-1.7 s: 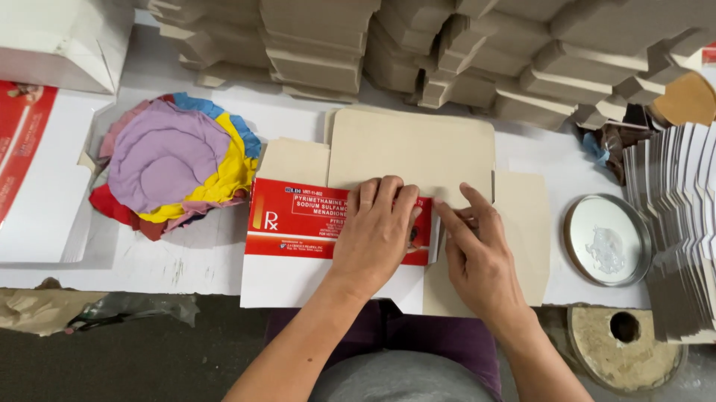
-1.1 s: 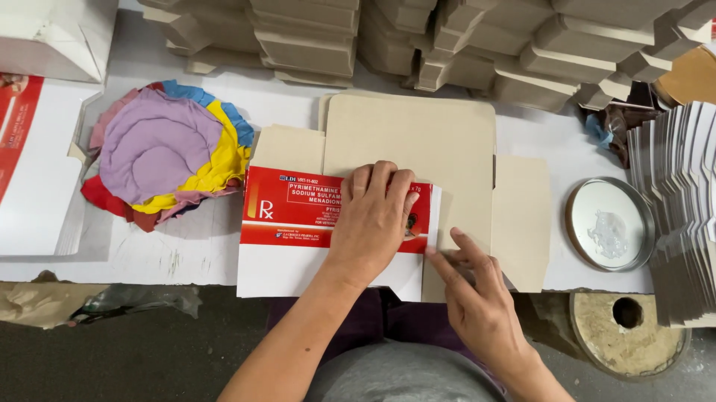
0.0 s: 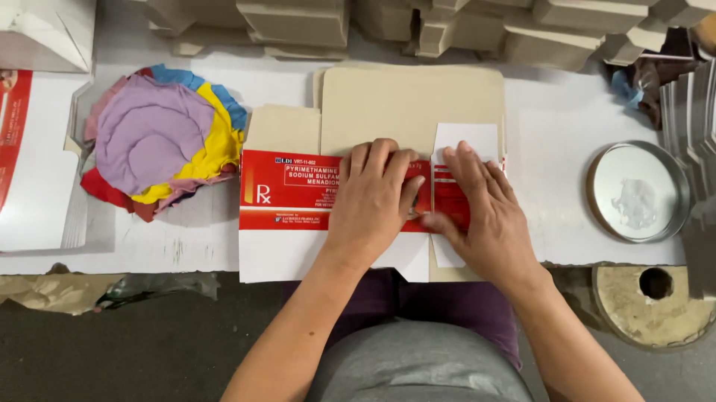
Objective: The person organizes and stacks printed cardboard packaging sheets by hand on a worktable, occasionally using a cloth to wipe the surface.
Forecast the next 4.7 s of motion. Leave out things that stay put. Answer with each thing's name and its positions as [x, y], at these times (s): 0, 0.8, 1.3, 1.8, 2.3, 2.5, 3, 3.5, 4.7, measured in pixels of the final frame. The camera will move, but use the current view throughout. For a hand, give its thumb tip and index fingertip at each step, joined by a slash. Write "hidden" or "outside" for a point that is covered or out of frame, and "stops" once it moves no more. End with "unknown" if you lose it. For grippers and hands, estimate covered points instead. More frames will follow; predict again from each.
multicolored round cloth pad: [160, 140] [151, 145] [367, 172] [230, 127] [178, 126] stops
red and white printed carton sheet: [375, 179] [375, 182] [379, 181] [379, 180] [377, 187] [379, 189] [361, 233] hidden hidden
red and white printed carton sheet: hidden hidden hidden hidden hidden hidden [394, 58] [387, 176] [391, 181]
left hand: [420, 179]/[411, 156] [184, 125]/[162, 105] [420, 198]/[423, 167] [272, 164]/[296, 134] [436, 238]/[431, 172] [439, 242]/[429, 169] [423, 232]/[404, 171] [254, 152]/[250, 112] [419, 170]/[409, 147]
right hand: [433, 204]/[453, 148] [442, 208]/[464, 151] [447, 211]/[475, 149] [448, 206]/[462, 152] [457, 192]/[473, 125] outside [438, 216]/[421, 195] [413, 200]/[445, 125] [465, 226]/[526, 153]

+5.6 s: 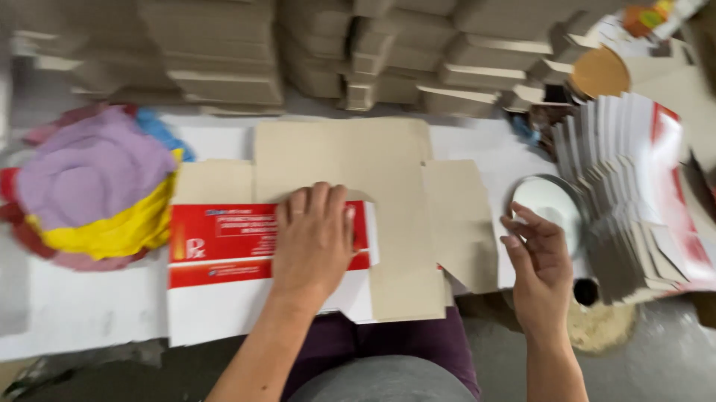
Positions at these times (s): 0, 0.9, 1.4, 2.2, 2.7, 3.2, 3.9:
red and white printed carton sheet: [324, 229] [324, 223] [326, 222] [328, 224] [322, 227] [310, 228] [312, 220]
left hand: [351, 213]/[339, 191] [348, 215]/[341, 191] [347, 215]/[340, 192] [346, 212]/[342, 194] [346, 216]/[340, 198] [345, 215]/[342, 200] [364, 225]/[344, 198]
right hand: [514, 237]/[523, 216] [385, 223]/[367, 202] [398, 281]/[371, 263] [401, 269]/[382, 243] [433, 230]/[428, 202] [397, 238]/[406, 187] [345, 294]/[387, 188]

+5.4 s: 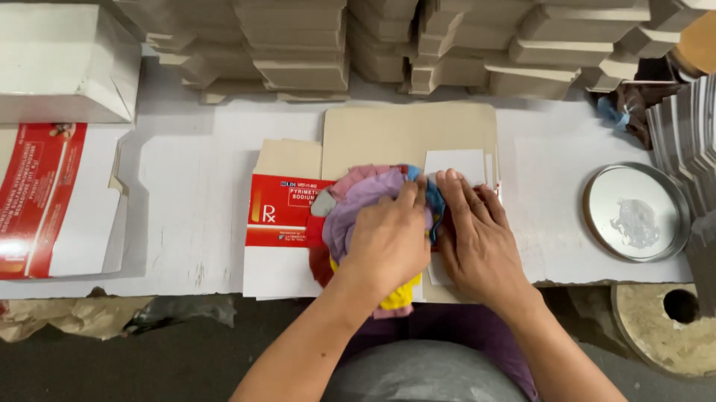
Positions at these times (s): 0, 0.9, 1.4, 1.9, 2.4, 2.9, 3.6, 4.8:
multicolored round cloth pad: [367, 229] [215, 164] stops
red and white printed carton sheet: hidden hidden hidden [377, 204] [392, 200] [396, 196] [405, 201] [403, 200]
left hand: [421, 235]/[417, 181] [406, 229]/[401, 191] [433, 251]/[419, 190] [384, 218]/[374, 175] [254, 168]/[259, 144] [346, 204]/[331, 167] [383, 200]/[381, 158] [419, 191]/[411, 171]
right hand: [446, 225]/[449, 173] [440, 228]/[446, 175] outside [418, 305]/[411, 265] [402, 244]/[436, 165] [405, 264]/[444, 165] [402, 265]/[442, 174] [476, 223]/[468, 190]

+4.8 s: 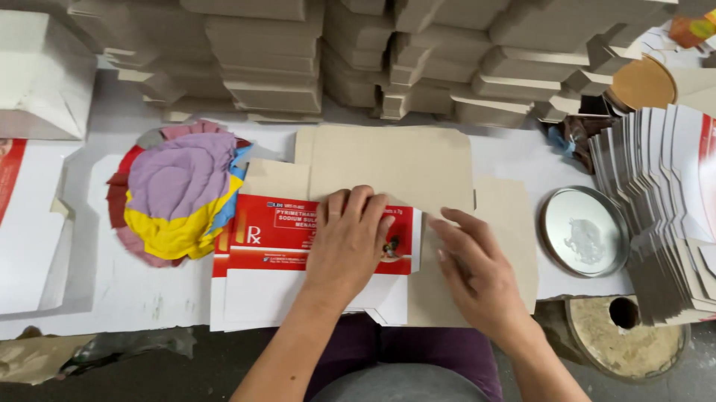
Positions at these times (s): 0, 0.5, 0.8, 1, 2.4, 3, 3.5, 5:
red and white printed carton sheet: [375, 229] [364, 228] [366, 226] [370, 226] [369, 233] [365, 228] [368, 228] [350, 225]
left hand: [391, 220]/[382, 199] [387, 219]/[380, 199] [388, 218]/[380, 200] [388, 219]/[380, 199] [387, 221]/[377, 202] [386, 219]/[379, 200] [386, 218]/[379, 203] [402, 242]/[375, 202]
right hand: [446, 251]/[438, 220] [430, 240]/[412, 214] [434, 291]/[410, 266] [438, 286]/[415, 258] [559, 258]/[585, 237] [432, 238]/[414, 212] [436, 287]/[413, 260] [384, 291]/[425, 201]

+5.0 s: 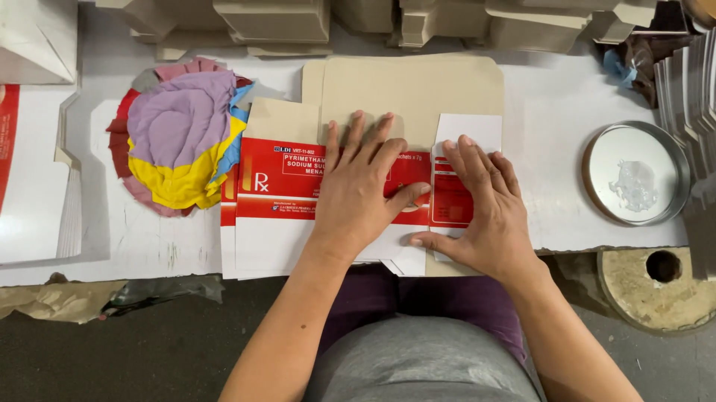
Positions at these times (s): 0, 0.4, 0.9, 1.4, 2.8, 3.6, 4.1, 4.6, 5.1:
multicolored round cloth pad: [179, 136] [179, 136] [184, 128] [356, 188] [271, 280] [169, 125] stops
red and white printed carton sheet: hidden hidden hidden hidden hidden hidden hidden [370, 182] [388, 173]
left hand: [430, 191]/[400, 147] [430, 187]/[399, 144] [242, 131]/[214, 98] [395, 176]/[398, 139] [253, 259]/[286, 212] [433, 231]/[426, 172] [436, 230]/[420, 165] [417, 222]/[409, 187] [218, 137]/[219, 109]
right hand: [409, 243]/[458, 144] [410, 242]/[459, 142] [434, 209]/[464, 142] [447, 200]/[471, 138] [443, 201]/[470, 140] [414, 250]/[464, 143] outside [429, 267]/[436, 221] [399, 218]/[441, 124]

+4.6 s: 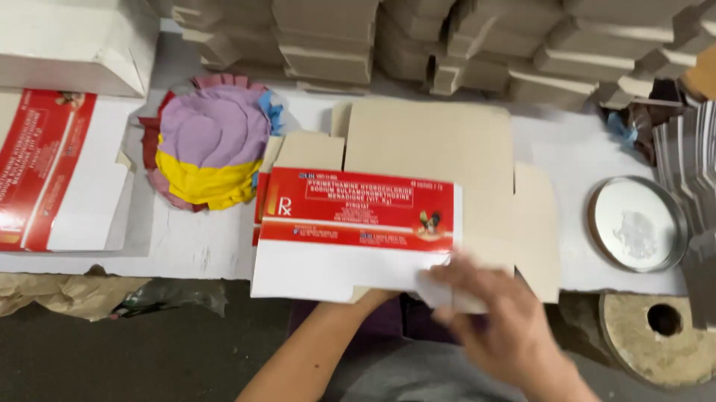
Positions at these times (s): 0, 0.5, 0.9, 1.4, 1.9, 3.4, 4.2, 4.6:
red and white printed carton sheet: [403, 207] [417, 200] [411, 198] [421, 200] [412, 201] [414, 196] stops
left hand: [439, 248]/[431, 215] [273, 155]/[276, 132] [346, 189]/[341, 169] [364, 189]/[369, 155] [441, 190]/[433, 170] stops
right hand: [452, 290]/[464, 245] [423, 243]/[469, 160] [422, 257]/[470, 161] [422, 258]/[466, 168] [602, 234]/[657, 205] [474, 211]/[464, 186] [479, 262]/[460, 232] [479, 271]/[460, 246]

